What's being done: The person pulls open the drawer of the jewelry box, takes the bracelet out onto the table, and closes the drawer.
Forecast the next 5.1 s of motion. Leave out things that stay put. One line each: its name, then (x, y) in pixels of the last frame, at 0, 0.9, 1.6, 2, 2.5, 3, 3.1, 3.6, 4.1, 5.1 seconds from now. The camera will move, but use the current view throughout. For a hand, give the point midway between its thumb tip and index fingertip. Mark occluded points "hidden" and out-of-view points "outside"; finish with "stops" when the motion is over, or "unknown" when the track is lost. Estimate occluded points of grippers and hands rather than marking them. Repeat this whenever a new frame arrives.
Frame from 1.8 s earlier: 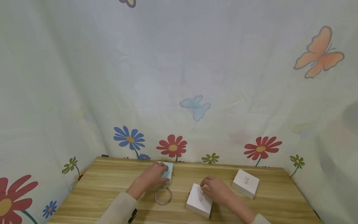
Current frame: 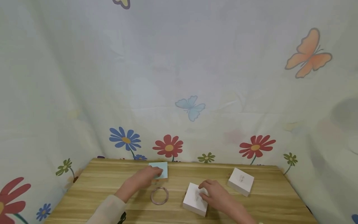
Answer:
left hand: (153, 176) (169, 181) (188, 195) (193, 198) (193, 199) (193, 199) (193, 199) (189, 194) (191, 194) (193, 195)
right hand: (196, 190) (199, 191) (200, 191) (202, 191) (203, 191) stops

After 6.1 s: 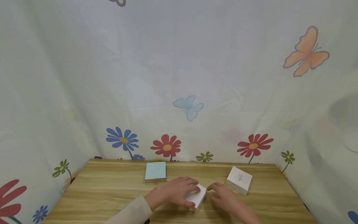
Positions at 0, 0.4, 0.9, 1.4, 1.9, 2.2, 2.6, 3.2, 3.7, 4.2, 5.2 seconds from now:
white jewelry box with sliding drawer: (195, 196) (194, 196) (192, 192) (192, 193) (194, 191) (193, 187) (190, 183) (189, 175) (189, 175) stops
left hand: (194, 195) (194, 197) (194, 192) (187, 191) (187, 190) (187, 188) (186, 185) (184, 177) stops
right hand: (204, 192) (203, 191) (204, 191) (204, 192) (204, 192) (204, 191) (204, 191) (199, 183) (195, 175) (194, 175) (191, 176)

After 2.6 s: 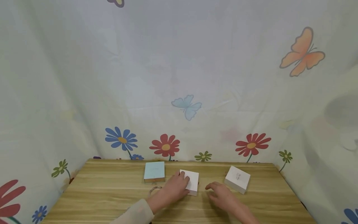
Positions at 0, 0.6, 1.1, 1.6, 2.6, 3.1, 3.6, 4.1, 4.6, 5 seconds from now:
white jewelry box with sliding drawer: (189, 182) (188, 174) stops
left hand: (185, 184) (183, 176) stops
right hand: (203, 190) (198, 182) (194, 175) (192, 174) (189, 175) (191, 177) (193, 178) (195, 178) (199, 182) (202, 183)

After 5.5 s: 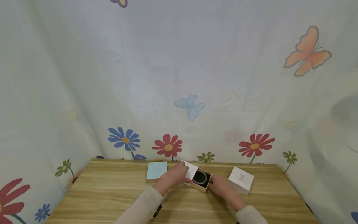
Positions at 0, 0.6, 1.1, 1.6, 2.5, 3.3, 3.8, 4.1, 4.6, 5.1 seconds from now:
right hand: (205, 183) (207, 184) (208, 185) (207, 184) (211, 181) (194, 176) (196, 180) stops

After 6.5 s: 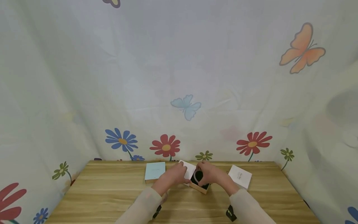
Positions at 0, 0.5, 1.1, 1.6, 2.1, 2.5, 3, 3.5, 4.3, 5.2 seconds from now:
pale translucent bangle bracelet: (200, 177) (200, 178) (199, 181) (199, 181) (198, 189) (197, 193) (197, 194) (195, 197) (189, 200) (187, 198)
right hand: (194, 176) (193, 178) (193, 181) (193, 182) (191, 188) (191, 192) (190, 192) (187, 195) (184, 201) (180, 197)

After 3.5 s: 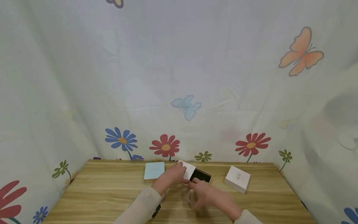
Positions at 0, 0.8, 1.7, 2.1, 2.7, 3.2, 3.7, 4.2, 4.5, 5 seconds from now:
pale translucent bangle bracelet: (194, 197) (188, 200) stops
right hand: (186, 195) (182, 200) (179, 196) (180, 196) (179, 196) (190, 194) (201, 183) (206, 183) (207, 184) (205, 186)

